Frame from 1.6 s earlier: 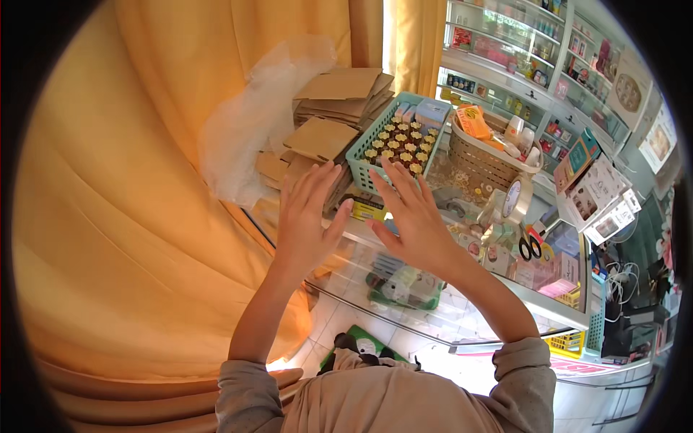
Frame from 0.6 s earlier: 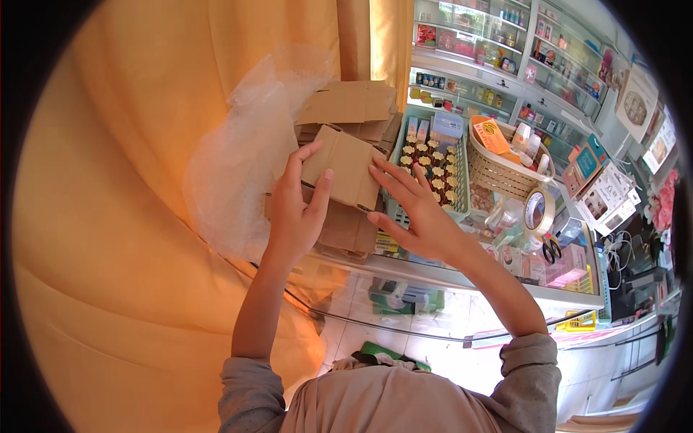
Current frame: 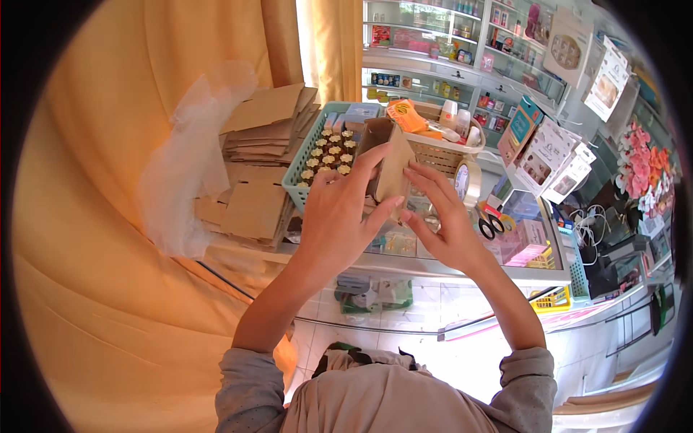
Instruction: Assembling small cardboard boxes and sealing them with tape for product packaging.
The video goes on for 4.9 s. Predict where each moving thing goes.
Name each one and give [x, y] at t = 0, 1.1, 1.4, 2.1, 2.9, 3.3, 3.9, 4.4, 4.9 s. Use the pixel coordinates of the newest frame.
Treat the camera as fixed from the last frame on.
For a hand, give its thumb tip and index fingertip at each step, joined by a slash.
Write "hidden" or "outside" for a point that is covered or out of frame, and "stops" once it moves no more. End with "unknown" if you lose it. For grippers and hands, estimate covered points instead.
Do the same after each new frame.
small brown cardboard box: [388, 165] [420, 193] [428, 189] [427, 195] [427, 199] [426, 200] [414, 191] [408, 202] [408, 202]
left hand: [396, 201]/[388, 149] [423, 159]/[420, 140] [418, 169]/[423, 151] [417, 170]/[425, 159] [424, 170]/[433, 158] [425, 171]/[431, 160] [418, 160]/[424, 146] [461, 154]/[459, 141] [457, 147]/[455, 146]
right hand: [409, 215]/[407, 172] [422, 207]/[429, 188] [432, 207]/[439, 196] [437, 201]/[441, 192] [439, 202]/[441, 186] [438, 204]/[440, 191] [425, 209]/[427, 181] [469, 204]/[477, 191] [460, 200]/[457, 200]

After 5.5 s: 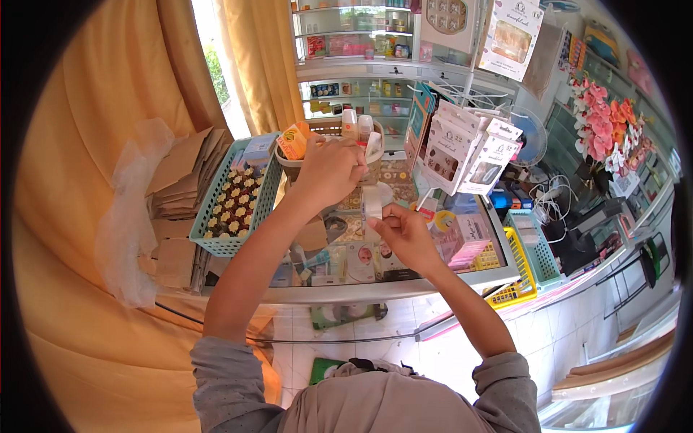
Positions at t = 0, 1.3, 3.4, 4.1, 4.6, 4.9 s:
roll of clear tape: [372, 212] [376, 247] hidden [377, 250] stops
black-handled scissors: hidden [402, 234] [428, 200] [427, 199] [429, 204] [412, 219]
left hand: [357, 169]/[356, 165] [380, 226]/[357, 176] unknown
right hand: [370, 224]/[380, 230] [404, 238]/[415, 234] [448, 213]/[459, 207] [448, 211]/[460, 206] [444, 214]/[457, 210] [427, 233]/[436, 223]

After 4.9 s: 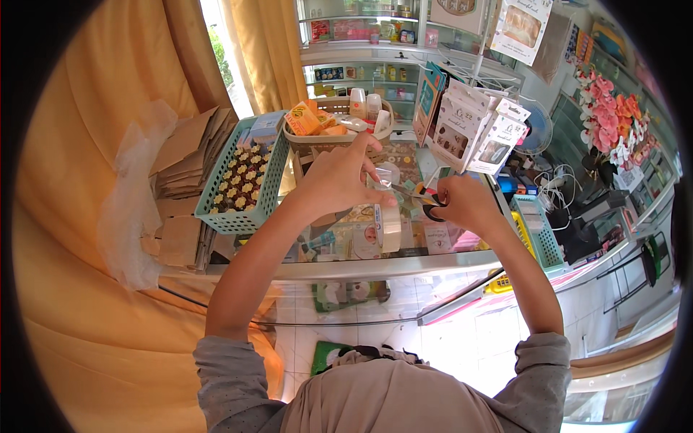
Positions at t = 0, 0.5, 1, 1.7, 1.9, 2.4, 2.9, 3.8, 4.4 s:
short strip of clear tape: [380, 169] [379, 168] [381, 162] [378, 175] [366, 200] [356, 199] [358, 199] [356, 218] [353, 212]
left hand: [394, 206]/[375, 152] [394, 205]/[373, 153] [395, 208]/[375, 155] [387, 203]/[370, 136] [385, 198]/[378, 133] [371, 198]/[379, 131] [392, 206]/[372, 136] [393, 214]/[376, 158] [394, 209]/[385, 154]
right hand: [437, 212]/[446, 203] [422, 203]/[429, 197] [391, 154]/[393, 143] [388, 178]/[392, 172] [369, 206]/[376, 195] [360, 204]/[371, 191] [388, 178]/[391, 151] [399, 165]/[395, 159] [394, 160]/[393, 155]

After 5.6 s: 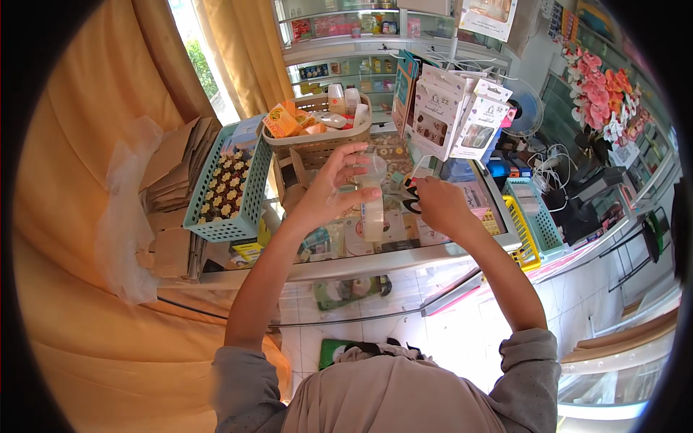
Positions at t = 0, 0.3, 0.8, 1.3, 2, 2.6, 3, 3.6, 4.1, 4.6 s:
roll of clear tape: [371, 216] [370, 215] [370, 215] [370, 217] [371, 217] [368, 183] stops
black-handled scissors: [410, 198] [423, 178] [439, 164] [428, 164] [426, 165] [419, 188] [407, 190] [401, 189] stops
short strip of clear tape: hidden hidden hidden hidden hidden [358, 154] [354, 137] [348, 135] [349, 135] [348, 126]
left hand: [378, 196]/[365, 148] [372, 197]/[362, 148] [375, 198]/[362, 149] [377, 200]/[366, 150] [375, 200]/[365, 150] [378, 187]/[361, 138] [379, 165]/[348, 124] [370, 159]/[335, 124] [368, 158]/[332, 124] [364, 157]/[333, 124]
right hand: [420, 206]/[425, 196] [441, 196]/[449, 173] [460, 187]/[466, 165] [442, 181]/[453, 174] [447, 180]/[451, 173] [433, 195]/[443, 186] [412, 194]/[417, 186] [360, 137]/[359, 129] [359, 133]/[359, 127] [352, 127]/[351, 111]

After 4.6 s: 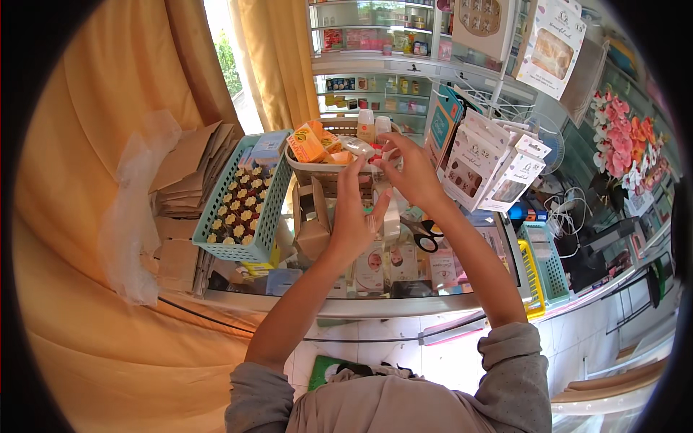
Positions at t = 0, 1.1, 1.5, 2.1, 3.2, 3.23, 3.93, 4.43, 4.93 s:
small brown cardboard box: [313, 222] [313, 222] [322, 220] [333, 220] [333, 223] [333, 223] [335, 226] stops
short strip of clear tape: [376, 158] [362, 184] [341, 190] [331, 191] [331, 198] [331, 198] [331, 197] [336, 199] [339, 201]
left hand: [389, 194]/[362, 155] [355, 222]/[312, 166] [303, 205]/[302, 180] [323, 215]/[321, 183] [321, 221]/[319, 183] [321, 221]/[320, 183] [320, 221]/[316, 181] [320, 223]/[315, 184] [342, 256]/[323, 186]
right hand: [380, 160]/[380, 142] [362, 182]/[361, 176] [340, 204]/[343, 178] [332, 209]/[336, 179] [337, 217]/[336, 184] [337, 218]/[336, 184] [337, 214]/[338, 183] [339, 212]/[339, 184] [339, 209]/[346, 182]

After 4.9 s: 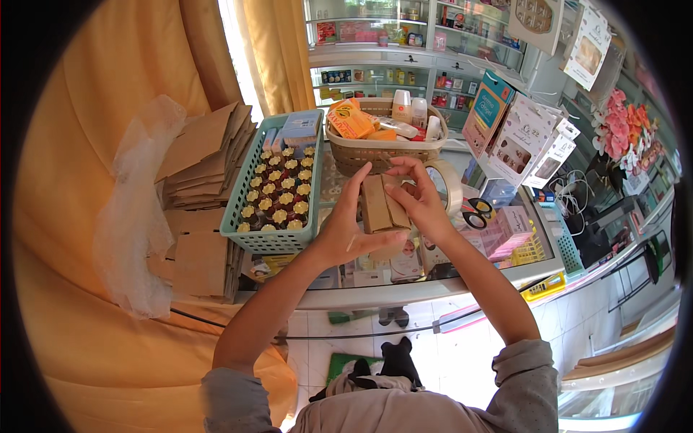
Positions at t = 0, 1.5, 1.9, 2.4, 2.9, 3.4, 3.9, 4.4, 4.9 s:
small brown cardboard box: [384, 208] [387, 212] [385, 214] [386, 217] [389, 216] [386, 223] [388, 226] stops
short strip of clear tape: [351, 242] [342, 237] [342, 230] [344, 228] [342, 227] [340, 234] [342, 235] [347, 236] [350, 236]
short strip of clear tape: [386, 181] [389, 180] [387, 183] [386, 184] [389, 180] [386, 183] [387, 184] [389, 185] [391, 202]
left hand: [397, 238]/[368, 166] [392, 224]/[376, 178] [389, 219]/[379, 179] [390, 219]/[380, 179] [389, 220]/[384, 178] [385, 234]/[385, 184] [383, 228]/[385, 188] [384, 224]/[384, 189] [388, 223]/[386, 188]
right hand: [387, 189]/[392, 161] [391, 187]/[394, 163] [390, 187]/[399, 159] [393, 178]/[393, 180] [392, 202]/[390, 172] [395, 215]/[392, 176] [394, 216]/[390, 177] [394, 202]/[394, 182] [389, 204]/[396, 204]

